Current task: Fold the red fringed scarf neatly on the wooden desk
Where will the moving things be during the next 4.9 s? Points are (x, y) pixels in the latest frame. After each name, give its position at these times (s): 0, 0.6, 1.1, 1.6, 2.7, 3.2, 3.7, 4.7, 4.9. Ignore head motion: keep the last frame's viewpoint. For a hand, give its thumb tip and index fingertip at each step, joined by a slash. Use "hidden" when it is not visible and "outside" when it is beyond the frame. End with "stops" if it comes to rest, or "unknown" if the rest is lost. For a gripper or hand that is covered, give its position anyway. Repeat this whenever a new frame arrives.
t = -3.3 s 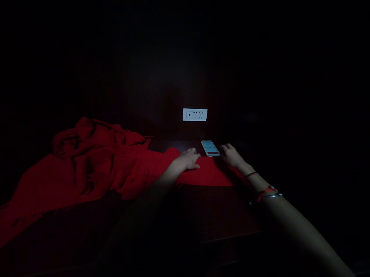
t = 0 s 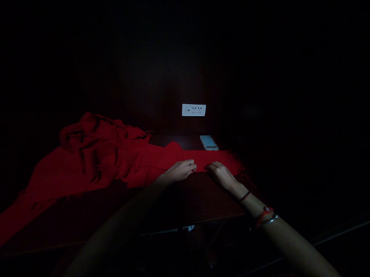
red fringed scarf: (194, 161) (195, 162) (194, 159) (192, 161) (179, 136) (177, 150) (178, 152) (182, 156) (180, 155)
left hand: (193, 171)/(193, 172) (191, 173)/(192, 174) (190, 167)/(190, 166) (182, 163)/(185, 160) (149, 117)/(147, 120) (154, 133)/(157, 131) (184, 165)/(183, 158) (168, 149)/(175, 143) (161, 146)/(166, 146)
right hand: (208, 171)/(207, 171) (224, 175)/(222, 175) (213, 164)/(211, 164) (202, 173)/(196, 159) (208, 119)/(206, 122) (197, 144)/(199, 136) (216, 161)/(215, 158) (202, 155)/(199, 154) (200, 150)/(200, 149)

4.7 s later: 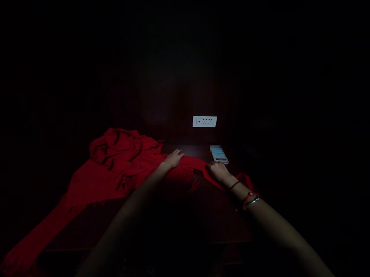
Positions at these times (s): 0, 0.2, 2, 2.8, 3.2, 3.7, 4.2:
red fringed scarf: (191, 168) (190, 167) (196, 157) (186, 161) (186, 159) stops
left hand: (178, 161)/(185, 155) (172, 158)/(176, 157) (192, 168)/(193, 163) (198, 192)/(196, 179) (187, 181)/(193, 171) (189, 184)/(193, 174) (166, 155)/(166, 151)

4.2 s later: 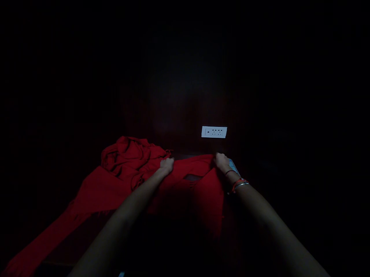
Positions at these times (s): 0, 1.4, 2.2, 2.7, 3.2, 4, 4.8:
red fringed scarf: (192, 168) (193, 186) (196, 176) (196, 173) (196, 174) (195, 170) (194, 165)
left hand: (173, 165)/(174, 160) (184, 202)/(187, 198) (202, 199)/(200, 199) (202, 199)/(202, 189) (184, 178)/(185, 172) (179, 159)/(181, 155) (179, 153)/(181, 151)
right hand: (216, 160)/(216, 160) (214, 192)/(211, 193) (220, 178)/(210, 170) (225, 169)/(220, 168) (219, 172)/(216, 165) (212, 166)/(207, 161) (212, 155)/(211, 155)

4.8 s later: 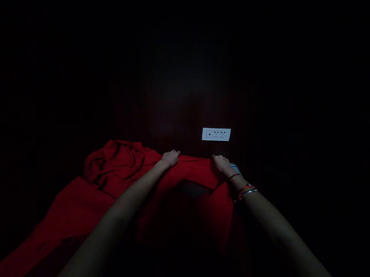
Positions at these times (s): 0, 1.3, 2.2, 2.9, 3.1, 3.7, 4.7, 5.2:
red fringed scarf: (194, 172) (193, 183) (192, 182) (198, 192) (196, 194) (195, 198) (195, 176) (195, 177)
left hand: (177, 158)/(179, 155) (174, 213)/(183, 207) (207, 219)/(217, 210) (210, 217)/(217, 203) (177, 227)/(188, 221) (207, 245)/(204, 218) (181, 153)/(183, 151) (178, 169)/(184, 160)
right hand: (214, 160)/(213, 161) (213, 209)/(210, 209) (227, 197)/(213, 186) unknown

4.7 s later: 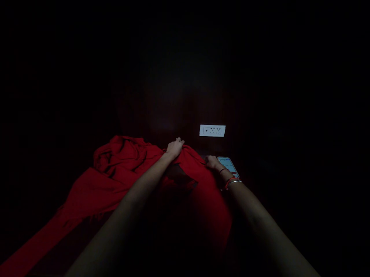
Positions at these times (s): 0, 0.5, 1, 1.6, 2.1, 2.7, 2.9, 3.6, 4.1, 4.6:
red fringed scarf: (193, 168) (193, 169) (196, 167) (200, 177) (199, 182) (200, 179) (198, 182) (195, 177) (194, 173) (196, 186)
left hand: (180, 147)/(182, 146) (178, 162)/(183, 154) (179, 152)/(184, 148) (182, 204)/(186, 193) (189, 198)/(189, 189) (190, 206)/(185, 210) (179, 207)/(179, 211) (169, 200)/(173, 198) (179, 199)/(186, 189) (193, 208)/(195, 196)

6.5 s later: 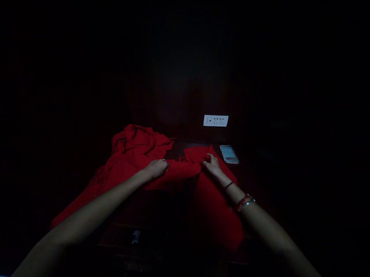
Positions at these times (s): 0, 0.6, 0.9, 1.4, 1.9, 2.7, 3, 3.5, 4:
red fringed scarf: (199, 173) (204, 179) (204, 180) (206, 180) (213, 177) (218, 184) (217, 184) (196, 186) (198, 181)
left hand: (164, 169)/(166, 169) (174, 186)/(177, 176) (200, 162)/(200, 163) (186, 172)/(187, 172) (186, 164)/(186, 160) (229, 149)/(232, 145) (210, 183)/(212, 170) (186, 187)/(190, 176) (186, 158)/(184, 152)

